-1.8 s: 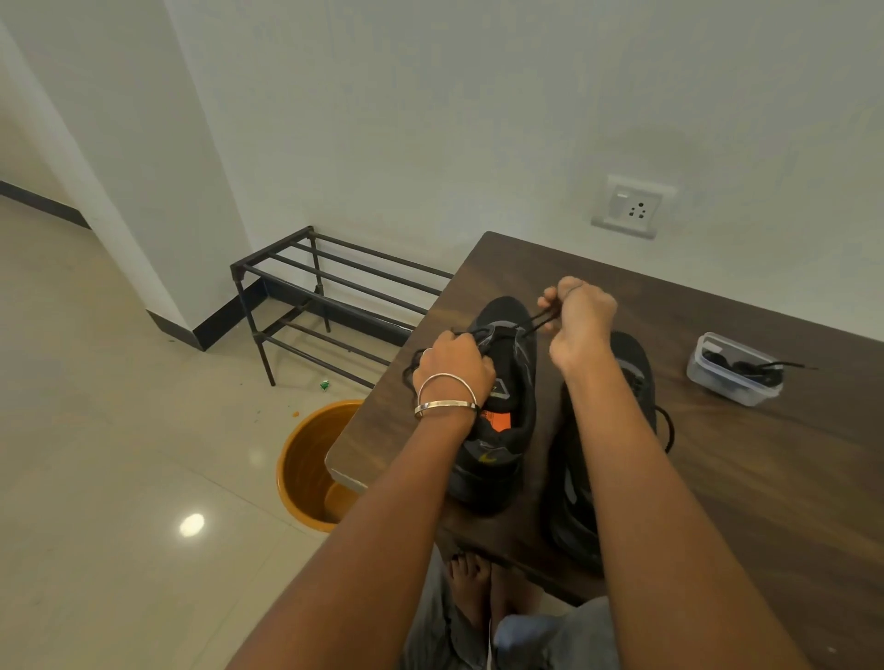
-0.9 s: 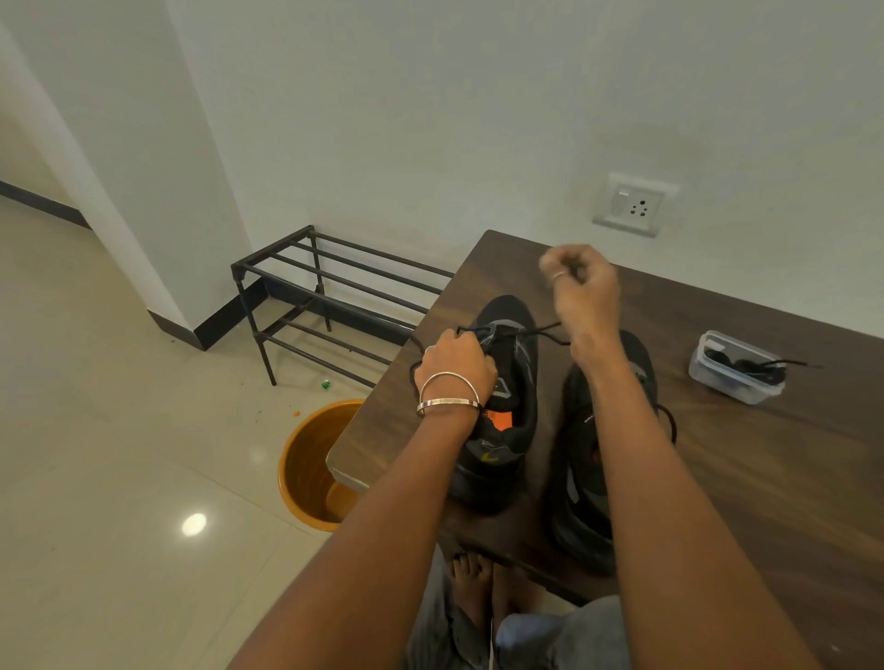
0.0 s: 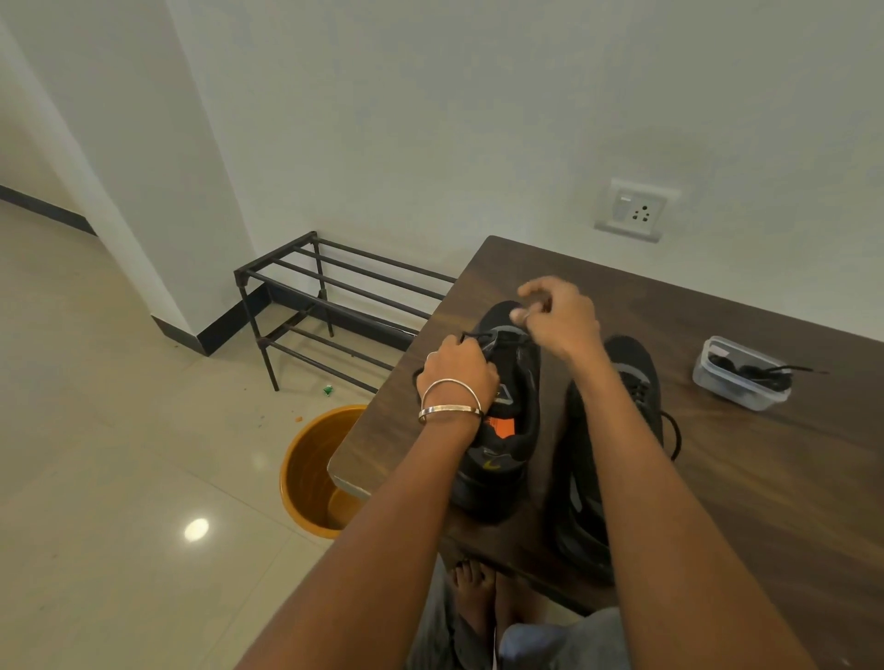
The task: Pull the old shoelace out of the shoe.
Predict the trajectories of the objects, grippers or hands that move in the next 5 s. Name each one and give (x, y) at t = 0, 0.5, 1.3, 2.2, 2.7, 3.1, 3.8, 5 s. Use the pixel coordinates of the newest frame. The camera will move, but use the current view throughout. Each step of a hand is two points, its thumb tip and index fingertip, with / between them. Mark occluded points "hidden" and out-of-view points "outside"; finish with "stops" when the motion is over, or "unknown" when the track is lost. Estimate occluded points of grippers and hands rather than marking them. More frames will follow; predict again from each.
old black shoelace: (506, 332) (532, 324) (507, 338) (544, 350) (500, 342) (537, 285) (559, 252) (508, 330)
left hand: (490, 354)/(475, 349) (489, 353)/(474, 349) (490, 353)/(475, 348) (490, 355)/(476, 350) (490, 357)/(484, 344) (495, 368)/(487, 356) (526, 320)/(503, 281) (507, 307)/(506, 314)
right hand: (512, 310)/(516, 295) (543, 300)/(538, 297) (514, 334)/(521, 346) (552, 292)/(547, 285) (514, 347)/(513, 354) (556, 245)/(553, 229) (590, 190)/(587, 187) (491, 343)/(514, 372)

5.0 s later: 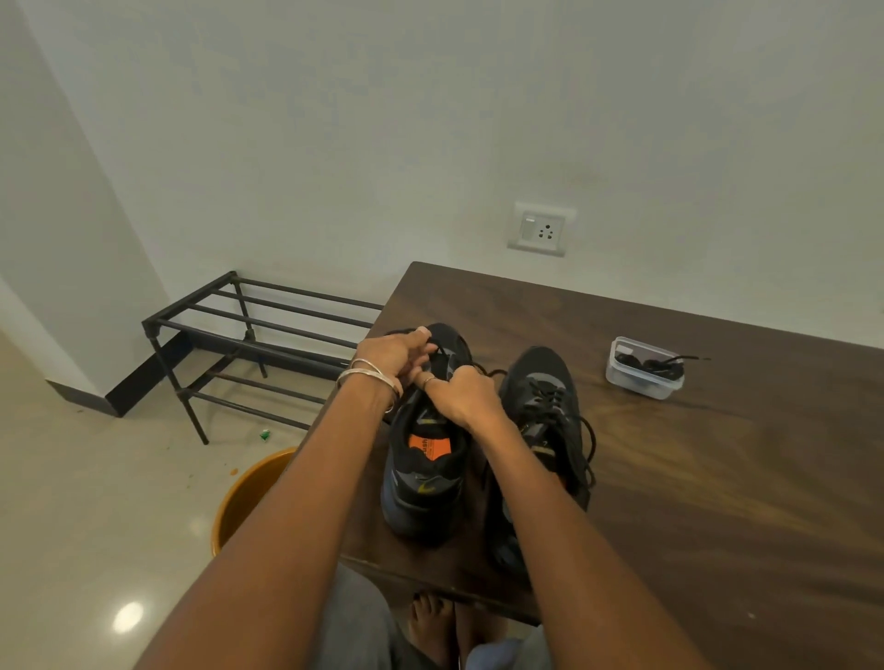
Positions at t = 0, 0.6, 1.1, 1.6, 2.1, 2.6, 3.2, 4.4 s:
old black shoelace: (431, 354) (440, 269) (383, 406) (428, 367) (410, 352) (366, 387) (416, 361) (409, 355)
left hand: (428, 332)/(428, 339) (422, 163)/(424, 168) (381, 401)/(364, 405) (439, 355)/(451, 350) (393, 328)/(400, 343) (439, 351)/(437, 350) (405, 334)/(397, 322) (395, 352)/(393, 369)
right hand: (415, 369)/(442, 393) (427, 393)/(436, 406) (428, 370)/(449, 385) (441, 378)/(453, 387) (441, 375)/(440, 394) (448, 394)/(453, 404) (444, 391)/(447, 395) (453, 369)/(461, 365)

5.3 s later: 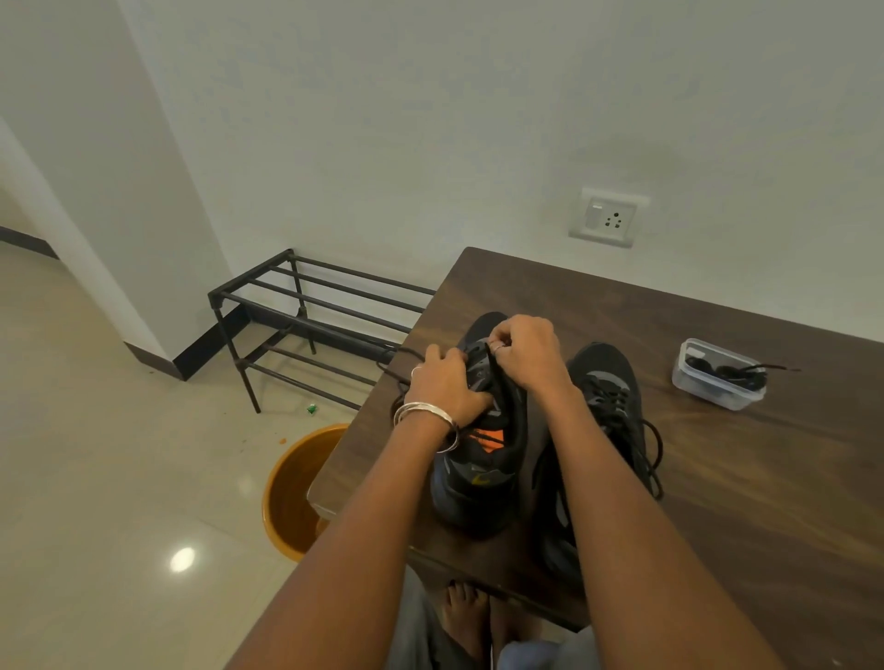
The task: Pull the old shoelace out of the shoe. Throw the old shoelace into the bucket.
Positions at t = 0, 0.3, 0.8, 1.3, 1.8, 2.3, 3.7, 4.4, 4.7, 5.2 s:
old black shoelace: (477, 356) (476, 358) (484, 338) (477, 359) (494, 356) (498, 337) (387, 339) (291, 398) (325, 515) (325, 515)
left hand: (495, 398)/(463, 359) (483, 392)/(462, 360) (482, 391)/(455, 360) (481, 392)/(457, 362) (483, 390)/(462, 362) (484, 361)/(467, 348) (378, 319)/(382, 300) (266, 392)/(272, 386) (294, 455)/(298, 450) (276, 380)/(285, 376)
right hand: (505, 342)/(492, 350) (493, 346)/(476, 348) (531, 299)/(515, 295) (493, 351)/(502, 353) (513, 334)/(516, 354) (513, 314)/(503, 325) (352, 340)/(370, 322) (293, 399)/(296, 389) (322, 438)/(322, 426) (308, 377)/(304, 376)

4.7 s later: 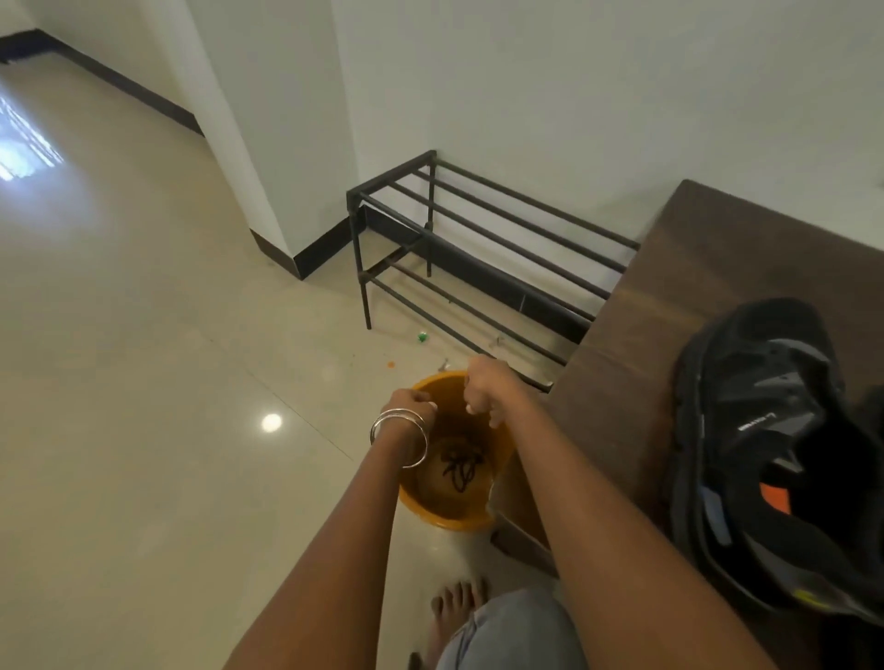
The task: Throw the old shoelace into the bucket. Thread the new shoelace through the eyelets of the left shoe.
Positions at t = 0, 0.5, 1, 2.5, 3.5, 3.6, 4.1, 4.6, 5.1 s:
new black shoelace: outside outside outside outside (868, 336) (865, 338) outside outside (859, 367)
left hand: (433, 407)/(435, 400) (447, 327)/(461, 325) (857, 300)/outside outside (768, 329)/(800, 306) (764, 336)/(783, 323) (827, 340)/(862, 282) (842, 382)/(806, 367) (836, 385)/(760, 312)
right hand: (472, 399)/(469, 382) (492, 334)/(484, 330) outside outside (869, 326)/(837, 323) outside/(844, 327) (858, 350)/(854, 344) outside/(870, 367) (830, 354)/(814, 358)

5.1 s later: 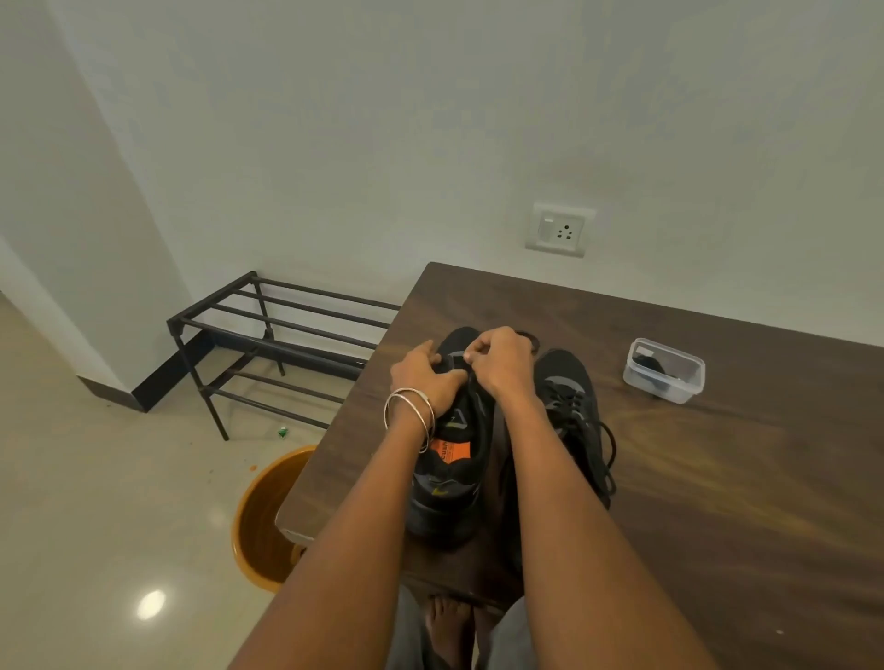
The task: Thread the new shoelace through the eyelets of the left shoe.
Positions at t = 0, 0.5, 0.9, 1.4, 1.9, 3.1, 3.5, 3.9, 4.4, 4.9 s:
new black shoelace: (467, 356) (503, 342) stops
left hand: (463, 370)/(429, 339) (452, 360)/(408, 339) (444, 360)/(411, 336) (444, 359)/(421, 329) (441, 355)/(419, 338) (426, 354)/(419, 324) (436, 364)/(434, 323) (441, 367)/(433, 326) (439, 367)/(421, 320) (437, 355)/(437, 323)
right hand: (470, 353)/(464, 358) (455, 354)/(459, 355) (460, 356)/(471, 359) (463, 351)/(467, 357) (459, 361)/(471, 361) (466, 358)/(472, 357) (461, 358)/(473, 357) (464, 373)/(468, 370) (479, 354)/(482, 354) (467, 359)/(469, 361)

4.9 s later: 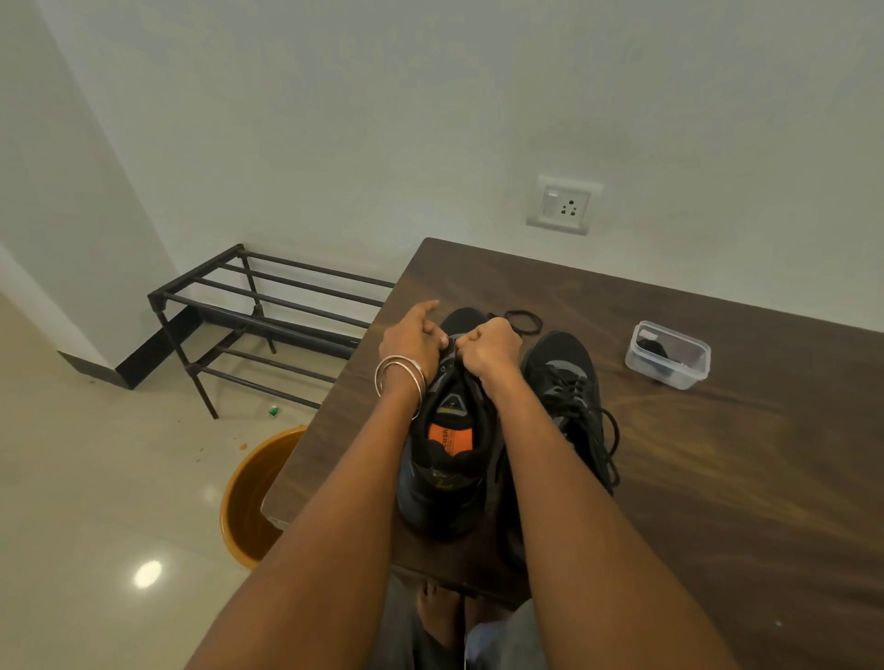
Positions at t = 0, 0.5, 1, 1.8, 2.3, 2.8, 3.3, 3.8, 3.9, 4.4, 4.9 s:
new black shoelace: (508, 323) (450, 337) (457, 346) (436, 343) (475, 324) (463, 296) (453, 284) (457, 296) (455, 296) (462, 294) (477, 305)
left hand: (434, 336)/(434, 302) (397, 258)/(401, 231) (432, 339)/(432, 353) (347, 301)/(353, 302) (472, 329)/(471, 323) (469, 305)/(469, 277) (411, 306)/(396, 285) (384, 290)/(391, 292) (385, 293)/(381, 285) (395, 282)/(397, 282) (471, 285)/(472, 287)
right hand: (465, 341)/(467, 342) (468, 345)/(470, 348) (465, 352)/(474, 349) (490, 344)/(500, 339) (474, 308)/(475, 309) (475, 295)/(483, 304) (506, 282)/(512, 291) (516, 298)/(524, 305) (519, 297)/(528, 302) (510, 301)/(513, 306) (482, 298)/(486, 304)

